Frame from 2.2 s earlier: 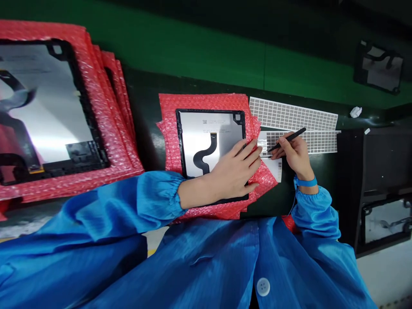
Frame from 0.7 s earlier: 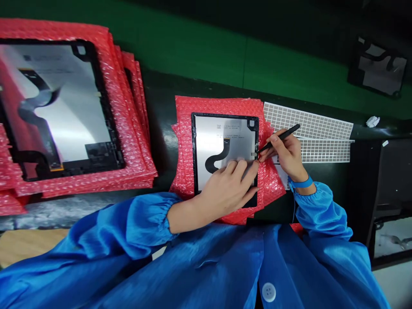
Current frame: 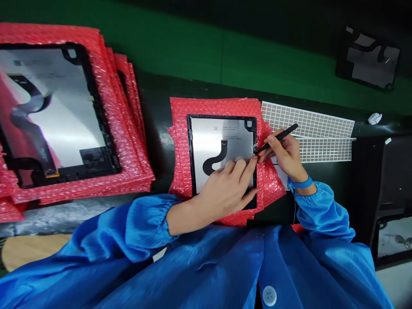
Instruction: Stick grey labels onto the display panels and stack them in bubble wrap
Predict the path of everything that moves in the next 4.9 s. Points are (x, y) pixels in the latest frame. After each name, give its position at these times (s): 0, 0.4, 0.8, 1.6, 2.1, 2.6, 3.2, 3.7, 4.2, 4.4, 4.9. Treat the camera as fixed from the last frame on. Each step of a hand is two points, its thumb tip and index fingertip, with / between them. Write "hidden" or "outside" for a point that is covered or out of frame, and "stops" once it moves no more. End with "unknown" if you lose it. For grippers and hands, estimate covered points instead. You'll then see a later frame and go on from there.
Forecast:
black tweezers: (278, 138) (296, 133) (323, 166) (314, 166) (321, 166) (264, 131) (217, 129) (218, 129) (219, 127) (248, 132) (265, 140)
display panel with flex cable: (222, 158) (222, 158) (222, 158) (222, 158) (222, 158) (222, 158) (222, 158) (222, 158) (222, 158) (222, 158) (227, 167)
red bubble wrap sheet: (218, 154) (218, 154) (218, 154) (218, 154) (218, 154) (218, 154) (218, 154) (218, 154) (218, 154) (218, 154) (225, 162)
small pale label: hidden hidden hidden hidden (311, 179) (167, 155) (93, 137) (103, 135) hidden hidden hidden
left hand: (254, 185)/(253, 157) (253, 185)/(251, 156) (268, 186)/(263, 160) (280, 211)/(282, 177) (285, 213)/(284, 178) (236, 206)/(232, 162) (231, 196)/(239, 164) (227, 195)/(232, 168) (230, 206)/(232, 167) (208, 169)/(200, 166) (198, 152)/(193, 146)
right hand: (267, 135)/(268, 142) (293, 127)/(286, 135) (312, 162)/(307, 165) (302, 165)/(300, 166) (313, 162)/(308, 165) (254, 125)/(259, 136) (199, 125)/(212, 134) (198, 125)/(211, 136) (203, 123)/(214, 133) (231, 125)/(237, 136) (260, 132)/(256, 140)

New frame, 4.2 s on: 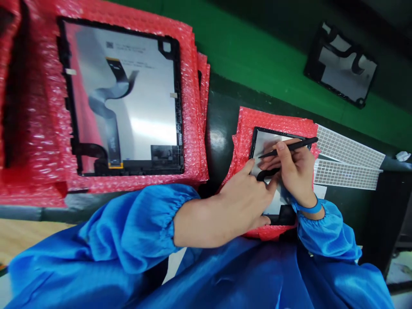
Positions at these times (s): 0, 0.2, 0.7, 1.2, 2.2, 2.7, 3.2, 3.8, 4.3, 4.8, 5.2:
black tweezers: (288, 148) (318, 159) (321, 165) (354, 176) (357, 176) (366, 172) (369, 171) (343, 159) (342, 158) (348, 158) (337, 161)
display panel with flex cable: (276, 176) (276, 176) (279, 182) (120, 92) (131, 107) stops
display panel with flex cable: (341, 65) (341, 65) (341, 65) (341, 65) (317, 46) (304, 207) (282, 184) (270, 169) stops
red bubble wrap sheet: (273, 172) (273, 172) (278, 178) (121, 102) (128, 105) stops
left hand: (268, 219)/(273, 181) (259, 181)/(246, 175) (262, 166)/(258, 159) outside (292, 20)/(283, 27) (306, 239)/(305, 222) (302, 212)/(299, 206) (312, 250)/(312, 229) (300, 211)/(302, 177) (295, 208)/(303, 179) (305, 212)/(301, 188)
right hand: (278, 143)/(274, 149) (306, 151)/(299, 157) (322, 159)/(309, 162) (359, 172)/(340, 168) (368, 172)/(344, 167) (380, 168)/(357, 164) (381, 164)/(356, 163) (339, 156)/(327, 156) (338, 154)/(328, 156) (346, 153)/(334, 157) (338, 155)/(324, 159)

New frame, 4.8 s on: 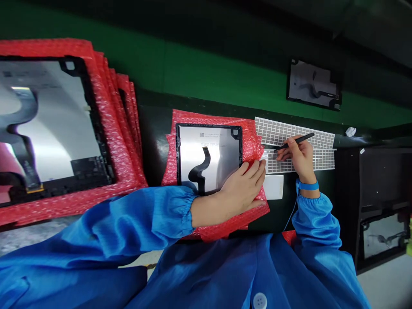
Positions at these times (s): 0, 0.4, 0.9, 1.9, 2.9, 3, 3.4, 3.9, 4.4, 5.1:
black tweezers: (294, 142) (276, 145) (262, 148) (277, 147) (302, 178) (301, 177) (311, 177) (209, 142) (207, 139) (205, 139)
small grey label: hidden (251, 156) (238, 162) hidden (238, 162) (238, 162) (238, 162) hidden hidden hidden
small pale label: hidden hidden hidden hidden hidden hidden (285, 181) (180, 157) (184, 155) hidden
left hand: (263, 200)/(265, 170) (257, 201)/(255, 179) (241, 190)/(239, 169) (243, 189)/(237, 161) (271, 218)/(275, 189) (270, 218)/(276, 189) (273, 228)/(271, 199) (223, 216)/(219, 169) (220, 213)/(221, 175) (219, 209)/(214, 178)
right hand: (288, 137)/(286, 143) (272, 139)/(270, 147) (253, 144)/(254, 151) (271, 142)/(268, 149) (292, 176)/(290, 178) (292, 176)/(290, 177) (307, 171)/(303, 175) (189, 137)/(204, 144) (190, 135)/(201, 143) (189, 134)/(200, 142)

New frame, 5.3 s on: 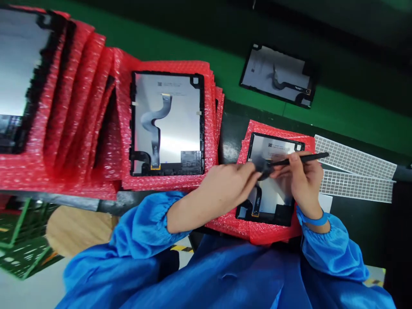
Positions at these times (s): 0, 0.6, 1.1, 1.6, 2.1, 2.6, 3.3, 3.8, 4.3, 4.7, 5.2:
black tweezers: (298, 160) (319, 172) (331, 170) (329, 168) (323, 167) (323, 169) (324, 168) (366, 173) (344, 173) (342, 172) (341, 171)
display panel with flex cable: (270, 180) (281, 182) (266, 173) (284, 189) (138, 102) (168, 118) stops
display panel with flex cable: (279, 76) (279, 76) (279, 76) (279, 76) (279, 76) (241, 47) (232, 13) (281, 178) (285, 175) stops
red bubble wrap sheet: (272, 179) (281, 183) (270, 177) (285, 195) (158, 131) (175, 133) stops
left hand: (257, 178)/(249, 174) (268, 171)/(264, 149) (248, 154)/(241, 121) (242, 165)/(226, 116) (113, 81)/(85, 28) (197, 48)/(183, 37) outside (281, 133)/(278, 125) (305, 210)/(311, 193) (301, 208)/(303, 190) (314, 234)/(313, 225)
right hand: (289, 152)/(285, 158) (320, 167)/(308, 169) (337, 166)/(321, 165) (335, 161)/(316, 161) (327, 161)/(311, 159) (324, 163)/(310, 163) (327, 162)/(313, 162) (366, 165)/(352, 167) (341, 170)/(330, 169) (337, 169)/(329, 168) (340, 166)/(328, 169)

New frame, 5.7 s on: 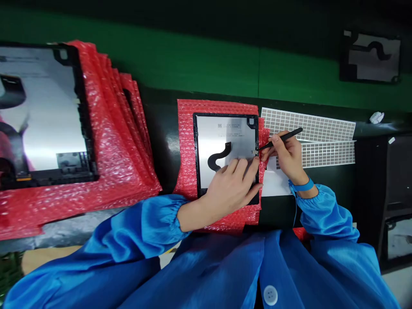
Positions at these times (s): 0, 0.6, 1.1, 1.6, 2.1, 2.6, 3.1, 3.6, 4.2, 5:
black tweezers: (281, 140) (280, 140) (325, 163) (315, 175) (316, 175) (324, 172) (237, 129) (229, 126) (242, 128) (270, 140)
display panel with flex cable: (226, 156) (226, 156) (226, 156) (226, 156) (226, 156) (226, 156) (226, 156) (226, 156) (226, 156) (221, 167)
red bubble wrap sheet: (218, 159) (218, 159) (218, 159) (218, 159) (218, 159) (218, 159) (218, 159) (218, 159) (218, 159) (216, 169)
small pale label: hidden hidden hidden hidden hidden (298, 178) (209, 148) (208, 146) hidden hidden
left hand: (259, 182)/(256, 159) (261, 181)/(255, 154) (263, 179)/(258, 153) (278, 216)/(284, 186) (278, 216)/(285, 186) (280, 221)/(289, 189) (247, 202)/(243, 159) (247, 202)/(244, 164) (238, 184)/(228, 168) (200, 134)/(204, 138)
right hand: (272, 135)/(271, 141) (272, 134)/(271, 140) (319, 159)/(312, 161) (305, 175)/(301, 175) (305, 174)/(303, 174) (320, 168)/(316, 172) (223, 126)/(233, 133) (214, 121)/(223, 130) (228, 121)/(236, 130) (269, 132)/(265, 134)

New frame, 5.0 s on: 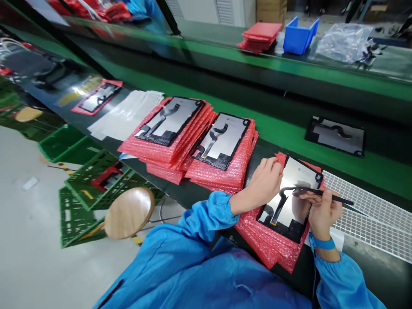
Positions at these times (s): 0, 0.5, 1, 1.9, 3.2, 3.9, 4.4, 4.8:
black tweezers: (325, 196) (366, 216) (363, 213) (344, 209) (361, 212) (360, 215) (356, 213) (362, 214)
display panel with flex cable: (291, 198) (279, 177) (221, 144) (209, 144) (197, 144) stops
display panel with flex cable: (335, 136) (335, 136) (335, 136) (335, 136) hidden (292, 199) stops
red bubble wrap sheet: (287, 198) (275, 173) (219, 146) (210, 147) (195, 144) stops
stack of panels in red bubble wrap: (222, 158) (222, 158) (222, 158) (210, 155) (198, 150) stops
left hand: (280, 173)/(280, 176) (261, 154)/(253, 118) (209, 125)/(200, 101) (234, 164)/(244, 152) unknown
right hand: (328, 189)/(320, 191) (370, 211)/(356, 208) (367, 209)/(355, 206) (342, 205)/(335, 203) (366, 208)/(352, 205) (355, 209)/(348, 211) (350, 207)/(345, 209) (357, 206)/(351, 211)

